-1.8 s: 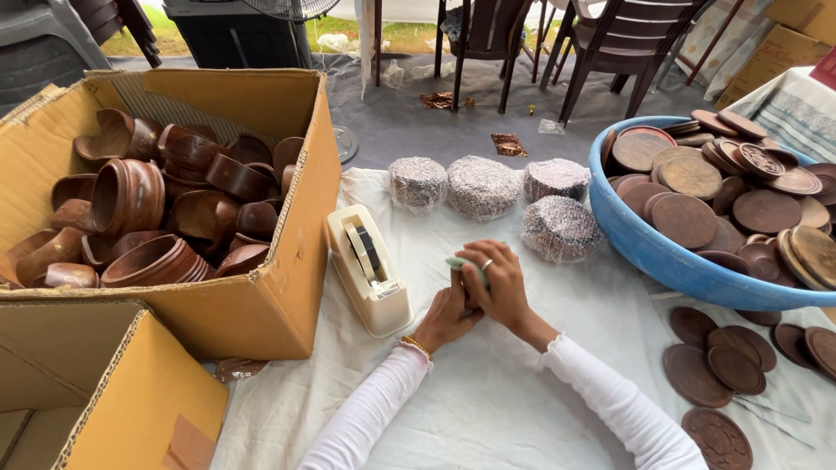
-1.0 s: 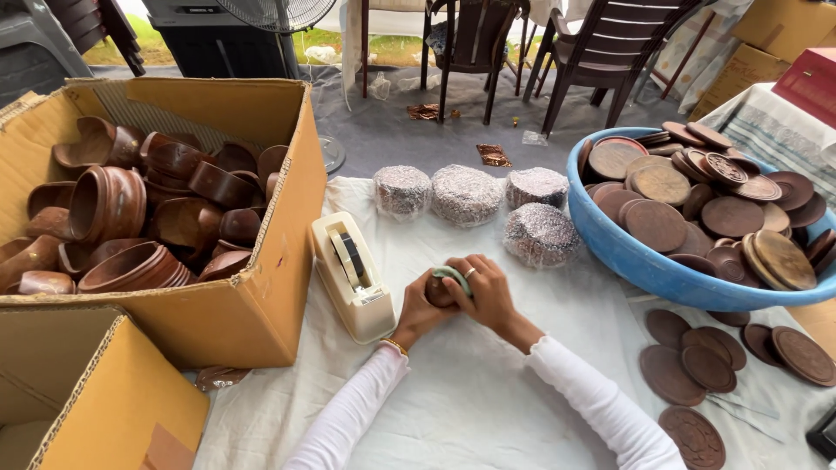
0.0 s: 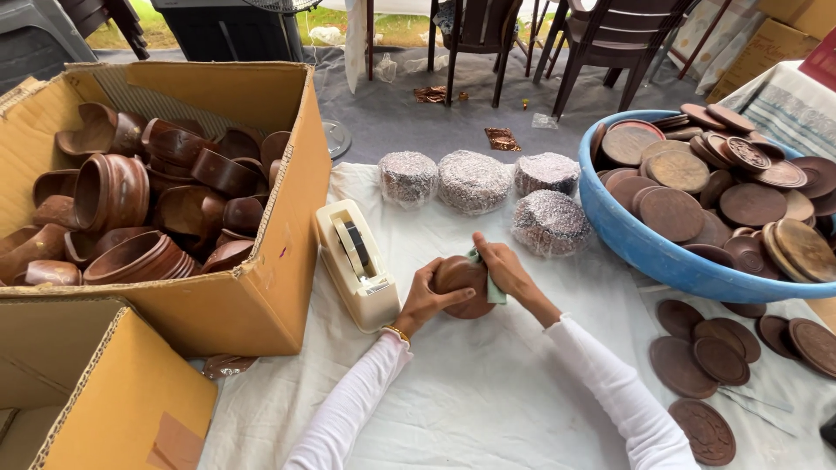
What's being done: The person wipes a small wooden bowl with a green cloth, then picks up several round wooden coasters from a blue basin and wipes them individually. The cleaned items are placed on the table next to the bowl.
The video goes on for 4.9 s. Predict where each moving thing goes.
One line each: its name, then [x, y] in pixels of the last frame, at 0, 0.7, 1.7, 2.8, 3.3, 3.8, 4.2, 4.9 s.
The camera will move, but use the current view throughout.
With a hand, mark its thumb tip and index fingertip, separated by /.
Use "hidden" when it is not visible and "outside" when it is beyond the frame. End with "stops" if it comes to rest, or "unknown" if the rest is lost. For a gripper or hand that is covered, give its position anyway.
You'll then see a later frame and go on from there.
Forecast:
small wooden bowl with notched side: [462, 286] [448, 278] [454, 297] [457, 280] [460, 279] [452, 295] [472, 273] [452, 256]
green cloth: [492, 279] [474, 258] [452, 274] [456, 254] [458, 247] [473, 244] [485, 243] [497, 256]
left hand: [472, 294]/[462, 269] [466, 288]/[449, 268] [473, 310]/[458, 301] [475, 316]/[470, 307] [474, 317]/[463, 306] [473, 317]/[462, 303] [483, 321]/[462, 299] [449, 286]/[466, 258]
right hand: [478, 237]/[480, 270] [474, 254]/[469, 245] [443, 278]/[457, 266] [471, 253]/[457, 242] [469, 243]/[455, 242] [451, 268]/[441, 258] [495, 236]/[478, 241] [481, 247]/[486, 238]

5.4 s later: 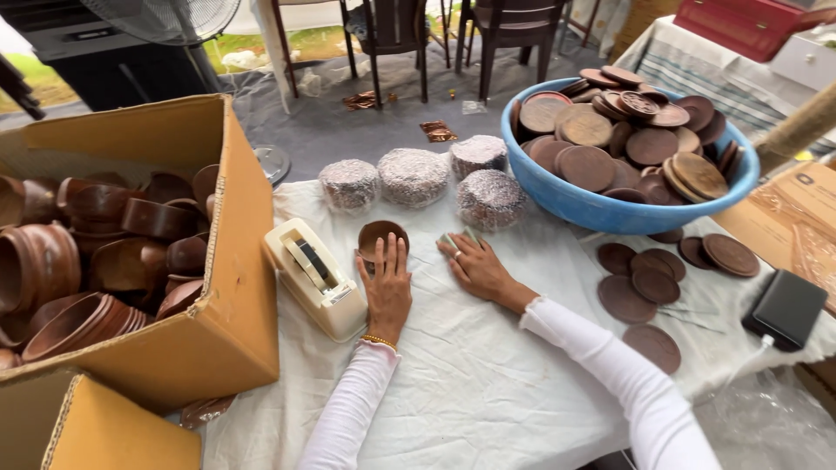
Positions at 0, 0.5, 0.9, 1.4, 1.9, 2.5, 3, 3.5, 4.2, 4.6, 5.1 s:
green cloth: [460, 243] [531, 263] [553, 270] stops
dark wooden coaster with floral carving: hidden hidden hidden hidden hidden hidden hidden hidden [401, 231] [376, 233] [339, 229]
left hand: [411, 274]/[401, 239] [412, 274]/[403, 241] [450, 296]/[453, 291] [441, 284]/[437, 286] [442, 282]/[437, 280] [441, 282]/[438, 278] [445, 267]/[428, 261] [452, 277]/[429, 257] [460, 283]/[434, 285] stops
right hand: [451, 262]/[440, 241] [534, 273]/[527, 259] [588, 161]/[621, 143] [564, 164]/[594, 138] [561, 160]/[590, 134] [530, 150]/[555, 118] [457, 252]/[468, 225] [450, 271]/[455, 233] [428, 243]/[408, 228] [407, 243]/[382, 228] [414, 232]/[386, 218]

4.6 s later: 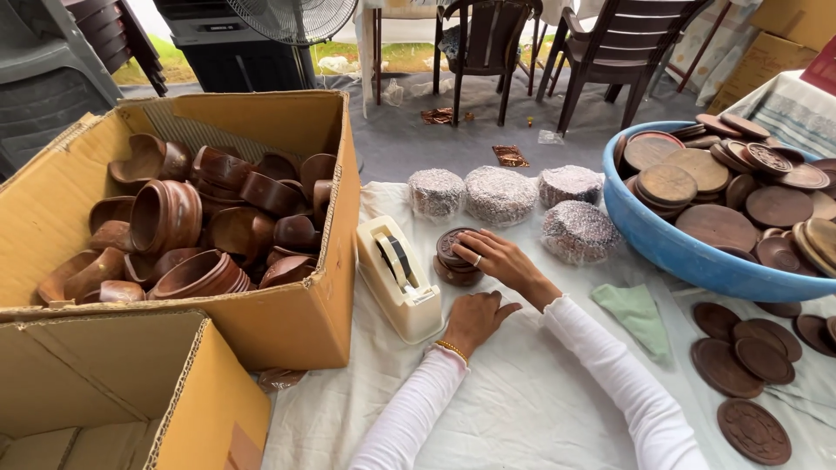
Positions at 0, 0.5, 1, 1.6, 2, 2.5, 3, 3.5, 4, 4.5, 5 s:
dark wooden coaster with floral carving: [456, 245] [421, 236] stops
round brown wooden coaster: hidden hidden hidden hidden [484, 269] [479, 237] [450, 260] [450, 260] [450, 260] hidden hidden
wooden coaster with ring carving: hidden hidden hidden hidden [510, 289] [506, 306] [506, 306] [501, 302] [471, 240] [450, 261] [450, 266]
reddish-brown wooden coaster: hidden hidden [467, 237] [481, 254] [504, 290] [534, 337] stops
left hand: [519, 306]/[490, 310] [518, 305]/[496, 310] [515, 296]/[494, 304] [472, 267]/[471, 254] [493, 280]/[485, 279] [491, 287]/[474, 300] [499, 296]/[486, 286] [509, 331]/[495, 266] [510, 319]/[517, 310] [505, 319]/[516, 311] [508, 319]/[489, 319]
right hand: [474, 260]/[453, 242] [482, 251]/[457, 232] [483, 243]/[483, 232] [494, 229]/[489, 223] [485, 274]/[480, 258] [500, 228]/[498, 223] [474, 245]/[479, 239] [496, 260]/[503, 250] [486, 232]/[485, 229] [461, 256]/[468, 236] [418, 240]/[432, 215]

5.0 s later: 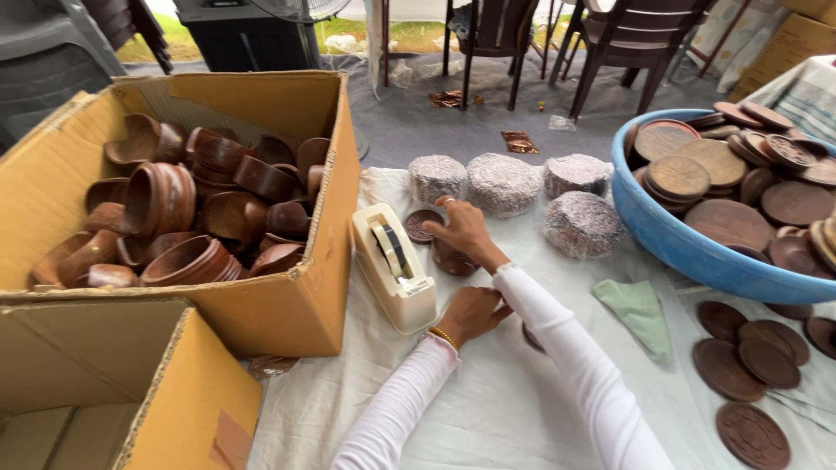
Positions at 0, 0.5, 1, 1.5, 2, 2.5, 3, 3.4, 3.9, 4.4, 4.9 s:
dark wooden coaster with floral carving: [423, 226] [433, 210] [460, 240] [453, 243] [453, 243] [453, 243] [453, 243] [453, 243] [453, 243] [453, 243] hidden
reddish-brown wooden coaster: [532, 337] [532, 337] [532, 337] [532, 337] [519, 294] [568, 203] [749, 219] [704, 221] stops
pale brown wooden coaster: [678, 178] [678, 178] [678, 178] [678, 178] [678, 178] [678, 178] [678, 178] [663, 166] [649, 136] [476, 252] [456, 220]
dark carved wooden coaster: hidden hidden hidden hidden hidden hidden hidden hidden [637, 147] [469, 261] [501, 284]
left hand: [512, 308]/[493, 307] [510, 305]/[498, 300] [511, 301]/[500, 296] [531, 352]/[532, 294] [526, 317]/[509, 273] [519, 301]/[503, 260] [505, 302]/[505, 267] [506, 301]/[505, 270] [508, 295]/[503, 273] [477, 262]/[473, 248] [502, 282]/[494, 280]
right hand: [423, 227]/[438, 202] [438, 237]/[440, 186] [470, 267]/[460, 212] [479, 243]/[475, 198] [488, 244]/[491, 205] [561, 210]/[560, 184] [688, 171]/[736, 157] [632, 194]/[664, 164] [643, 158]/[662, 141] [483, 252]/[484, 237] [472, 204]/[471, 203]

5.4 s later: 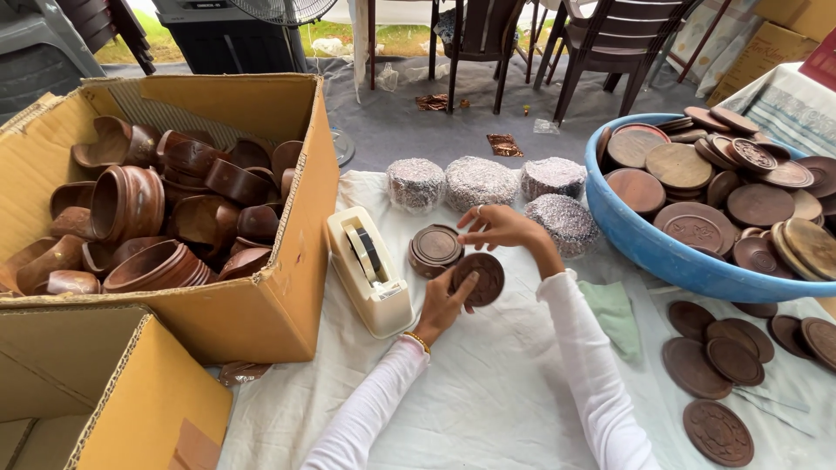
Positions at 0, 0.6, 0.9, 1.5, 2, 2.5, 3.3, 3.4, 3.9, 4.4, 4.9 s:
small wooden bowl with notched side: [435, 256] [435, 256] [435, 256] [435, 256] [428, 254] [432, 247] [441, 294] [445, 298] [444, 303] [445, 309] [458, 321]
dark carved wooden coaster: [477, 279] [501, 236] [443, 241] [436, 241] [426, 242] [432, 239] [442, 289] [448, 294] [446, 305] [447, 303] [492, 287]
left hand: [476, 275]/[475, 271] [490, 288]/[483, 308] [491, 292]/[484, 307] [490, 293]/[484, 307] [490, 295]/[482, 306] [485, 299]/[475, 300] [426, 291]/[413, 274] [432, 301]/[417, 281] [423, 301]/[418, 282] [430, 306]/[423, 285] [464, 336]/[422, 285]
right hand: [461, 239]/[463, 227] [511, 223]/[504, 215] [460, 225]/[458, 219] [441, 231]/[449, 213] [428, 283]/[410, 228] [423, 271]/[422, 224] [436, 314]/[450, 243] [441, 314]/[449, 254] [436, 329]/[457, 255] [435, 326]/[454, 263] [462, 297]/[492, 237]

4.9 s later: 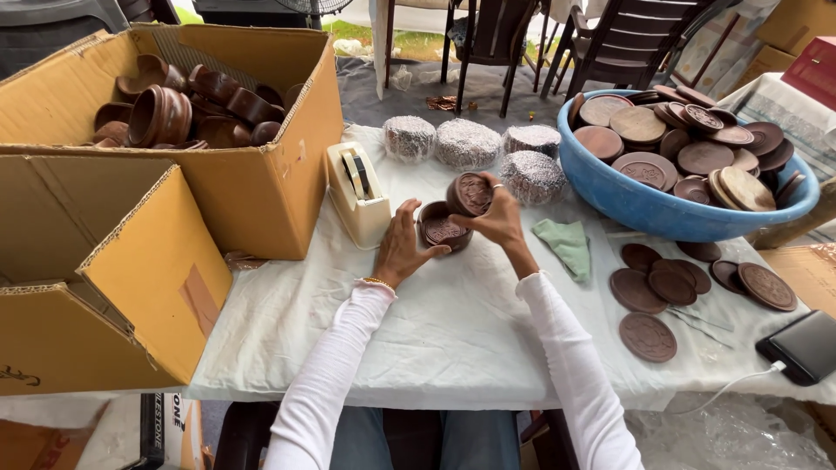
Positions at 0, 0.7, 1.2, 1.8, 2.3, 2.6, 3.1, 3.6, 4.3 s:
small wooden bowl with notched side: [444, 228] [448, 230] [453, 232] [449, 243] [447, 236] [440, 208] [414, 171] stops
round brown wooden coaster: [444, 230] [444, 230] [451, 236] [448, 240] [452, 222] [475, 198] [487, 198] [459, 227] [445, 235]
dark carved wooden coaster: [473, 193] [517, 231] [517, 231] [517, 231] [517, 231] [517, 231] [517, 231] [517, 231] [535, 230]
left hand: [450, 250]/[417, 199] [450, 261]/[427, 199] [455, 268]/[439, 206] [457, 269]/[443, 207] [456, 260]/[437, 204] [453, 250]/[457, 228] [461, 264]/[455, 236] [458, 232]/[446, 212] [443, 237]/[429, 211]
right hand: [451, 221]/[481, 174] [440, 237]/[470, 196] [446, 247]/[471, 227] [438, 259]/[459, 221] [457, 224]/[463, 207] [480, 198]/[485, 187] [492, 195]/[497, 185] [486, 206]/[485, 199] [546, 230]/[563, 221]

